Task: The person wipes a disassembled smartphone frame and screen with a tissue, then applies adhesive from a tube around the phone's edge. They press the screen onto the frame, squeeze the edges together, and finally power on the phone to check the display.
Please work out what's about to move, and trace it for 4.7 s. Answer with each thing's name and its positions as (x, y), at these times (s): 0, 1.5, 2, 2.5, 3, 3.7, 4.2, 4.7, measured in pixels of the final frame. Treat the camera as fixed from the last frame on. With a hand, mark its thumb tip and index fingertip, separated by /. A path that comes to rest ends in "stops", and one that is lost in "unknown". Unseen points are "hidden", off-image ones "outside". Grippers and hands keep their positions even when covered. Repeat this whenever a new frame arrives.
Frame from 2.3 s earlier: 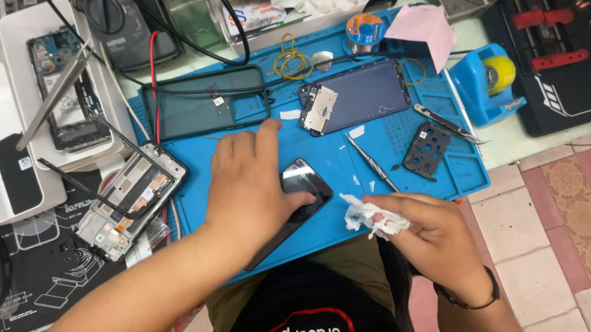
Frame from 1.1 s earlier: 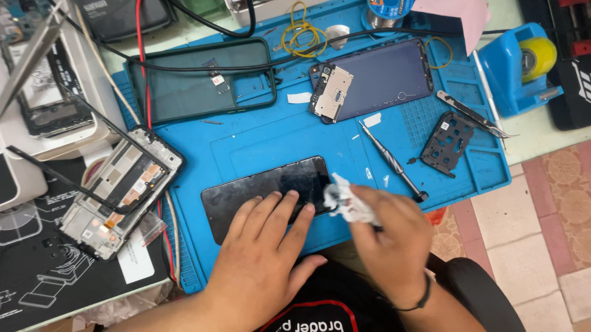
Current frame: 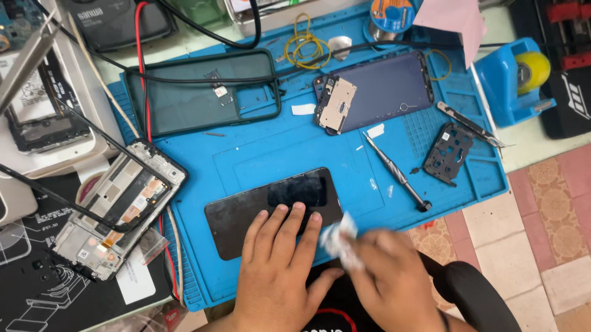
black smartphone: (273, 212) (267, 224) (273, 230) (273, 230) (273, 230) (263, 217) (263, 224) (255, 233)
crumpled white tissue: (341, 241) (393, 204) (360, 250) (367, 286) (388, 229) (312, 172) (318, 188) (324, 150)
left hand: (337, 272)/(316, 216) (338, 299)/(309, 232) (340, 305)/(321, 267) (338, 283)/(349, 268) (340, 284)/(323, 247) (337, 300)/(303, 227) (333, 311)/(304, 233) (294, 289)/(297, 259)
right hand: (349, 259)/(339, 234) (411, 203)/(397, 179) (369, 268)/(371, 251) (374, 284)/(358, 245) (376, 232)/(392, 221) (323, 195)/(318, 174) (327, 214)/(324, 194) (338, 167)/(335, 135)

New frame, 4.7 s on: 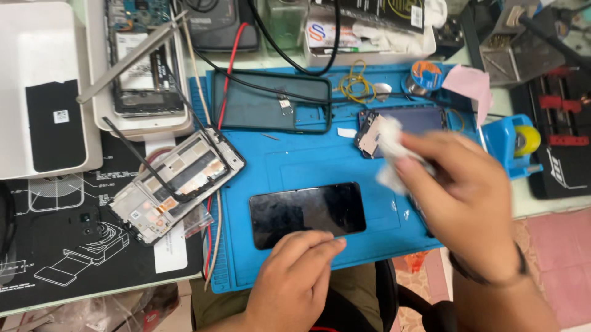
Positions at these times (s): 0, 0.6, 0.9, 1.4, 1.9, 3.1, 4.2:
black smartphone: (307, 215) (295, 211) (296, 211) (303, 207) stops
crumpled white tissue: (392, 152) outside (305, 43) (364, 142) (351, 170) (285, 155) (331, 173)
left hand: (334, 266)/(341, 240) (342, 282)/(334, 237) (344, 284)/(336, 235) (350, 281)/(338, 221) (354, 275)/(345, 217) (345, 283)/(339, 219) (344, 283)/(340, 220)
right hand: (400, 165)/(403, 143) (296, 3)/outside (295, 7)/(286, 1) (372, 141)/(359, 129) (368, 181)/(351, 168) (313, 158)/(285, 147) (351, 187)/(324, 174)

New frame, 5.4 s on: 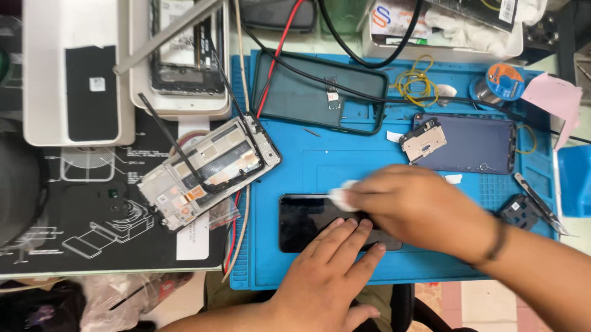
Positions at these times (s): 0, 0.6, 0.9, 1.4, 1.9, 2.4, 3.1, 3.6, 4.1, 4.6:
black smartphone: (341, 222) (339, 224) (338, 225) (338, 226) (339, 227) (339, 232) (331, 243) (339, 240) (367, 271) (369, 273)
crumpled white tissue: (343, 196) (421, 202) (349, 198) (384, 199) (375, 199) (372, 201) (273, 211) (456, 246) (446, 266) (458, 272)
left hand: (371, 320)/(381, 248) (374, 323)/(379, 250) (372, 323)/(377, 252) (373, 326)/(378, 253) (374, 328)/(379, 257) outside/(380, 260) outside/(374, 267) (333, 276)/(322, 196) (348, 289)/(348, 264) (349, 290)/(350, 264)
right hand: (368, 212)/(343, 194) (444, 221)/(426, 201) (377, 218)/(350, 198) (410, 216)/(376, 199) (405, 217)/(369, 201) (408, 224)/(373, 202) (324, 231)/(285, 210) (478, 272)/(468, 246) (462, 283)/(466, 262) (480, 284)/(481, 274)

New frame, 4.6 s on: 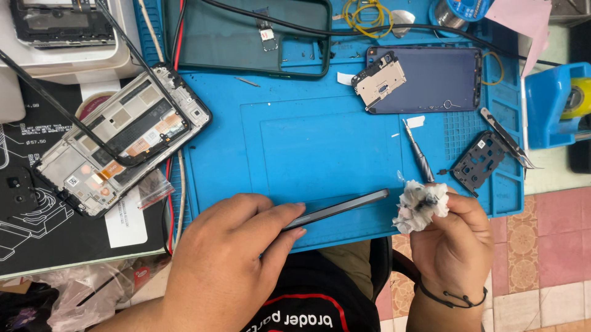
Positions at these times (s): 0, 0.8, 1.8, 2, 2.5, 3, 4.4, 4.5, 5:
black smartphone: (319, 214) (317, 204) (318, 214) (320, 215) (319, 219) (320, 222) (308, 189) (308, 189) (315, 203)
crumpled white tissue: (420, 206) (408, 189) hidden hidden hidden hidden (396, 198) stops
left hand: (299, 234)/(297, 208) (297, 227)/(290, 204) (302, 236)/(298, 211) (303, 236)/(302, 214) (302, 240)/(298, 217) (301, 244)/(297, 223) (300, 210)/(288, 188) (299, 210)/(288, 189) (299, 222)/(291, 199)
right hand: (442, 214)/(441, 203) (410, 197)/(418, 191) (338, 218)/(346, 192) (341, 219)/(345, 195) (338, 230)/(347, 198) (341, 228)/(349, 203) (381, 219)/(412, 181) (382, 220)/(414, 183) (367, 212)/(396, 173)

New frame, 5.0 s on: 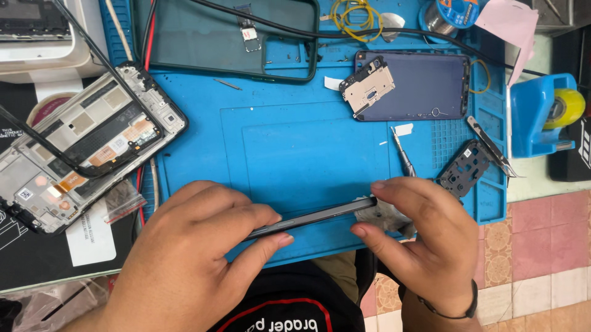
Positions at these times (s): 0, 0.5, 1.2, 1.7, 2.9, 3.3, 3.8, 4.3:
black smartphone: (297, 220) (298, 222) (302, 235) (268, 200) (272, 200) (272, 198) (270, 196) (257, 207)
crumpled white tissue: (383, 217) hidden hidden (361, 204) (218, 170) (196, 178) (361, 149) (395, 162)
left hand: (280, 243)/(271, 218) (280, 248)/(273, 222) (277, 258)/(277, 236) (265, 195)/(239, 163) (309, 304)/(305, 228) (305, 302)/(304, 227) (304, 303)/(300, 230) (247, 244)/(217, 160)
right hand: (352, 229)/(383, 190) (332, 227)/(345, 195) (322, 241)/(332, 211) (361, 217)/(367, 195) (254, 173)/(243, 165) (230, 183)/(227, 175) (377, 159)/(374, 144) (329, 206)/(339, 152)

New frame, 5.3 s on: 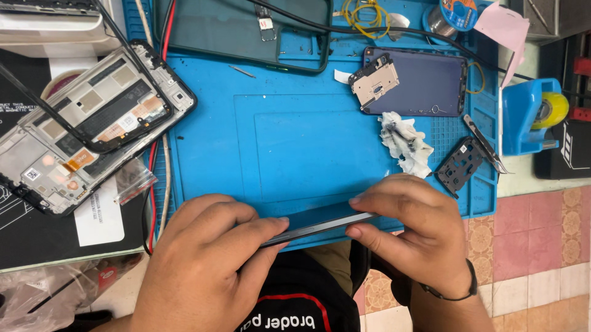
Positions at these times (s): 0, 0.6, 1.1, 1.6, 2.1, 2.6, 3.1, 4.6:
black smartphone: (314, 226) (319, 226) (320, 226) (312, 222) (312, 220) (314, 221) (316, 221) (299, 232)
left hand: (274, 250)/(279, 227) (292, 253)/(290, 225) (296, 250)/(298, 228) (296, 241)/(295, 214) (298, 238)/(296, 217) (299, 241)/(297, 220) (300, 241)/(298, 219) (284, 249)/(282, 213)
right hand: (347, 232)/(360, 204) (336, 236)/(349, 214) (336, 235)/(348, 214) (318, 230)/(334, 207) (318, 230)/(328, 210) (323, 229)/(340, 208) (331, 229)/(344, 211) (331, 257)/(364, 213)

